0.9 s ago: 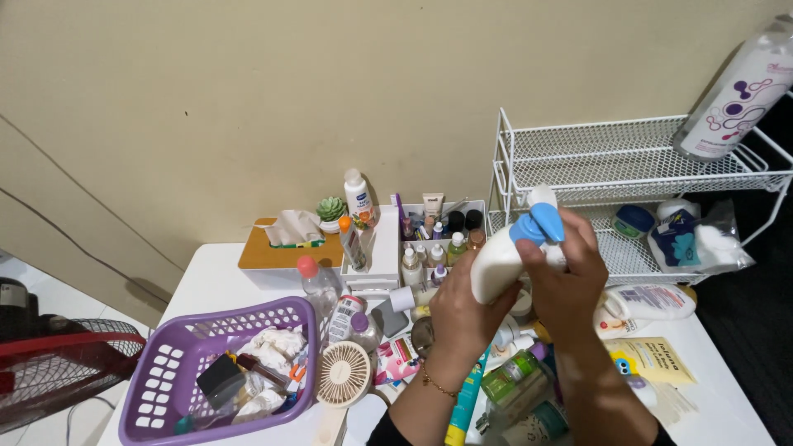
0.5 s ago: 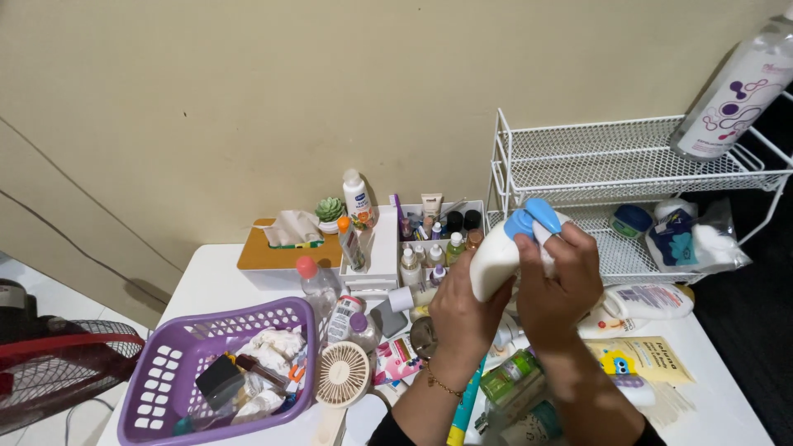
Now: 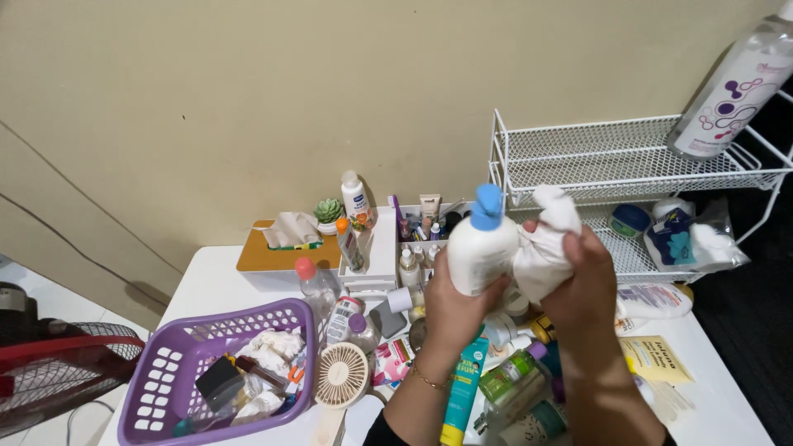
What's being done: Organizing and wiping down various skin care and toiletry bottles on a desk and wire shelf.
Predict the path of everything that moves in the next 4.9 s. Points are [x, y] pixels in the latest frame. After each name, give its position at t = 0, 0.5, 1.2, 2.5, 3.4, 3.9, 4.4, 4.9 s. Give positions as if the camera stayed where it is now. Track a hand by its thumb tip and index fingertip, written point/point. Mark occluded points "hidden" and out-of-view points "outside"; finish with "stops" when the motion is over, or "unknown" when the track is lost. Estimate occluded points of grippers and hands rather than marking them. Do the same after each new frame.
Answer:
white Cetaphil bottle with blue pump: [481, 248] [490, 245] [484, 256] [442, 239] [455, 242] [454, 239] [483, 254] [484, 259]
white wipe: [545, 248] [463, 282] [507, 216] [459, 285] [461, 279] [469, 279] [530, 224] [514, 229]
left hand: [507, 279]/[468, 241] [447, 259]/[477, 248] [452, 256]/[483, 242] [412, 251]/[433, 225] [421, 250]/[436, 225] [419, 247]/[433, 222] [442, 257]/[460, 229] [453, 255]/[468, 231]
right hand: [570, 238]/[545, 217] [472, 300]/[459, 275] [493, 249]/[490, 227] [478, 307]/[473, 294] [465, 297]/[464, 281] [468, 290]/[465, 269] [522, 221]/[519, 206] [496, 241]/[497, 228]

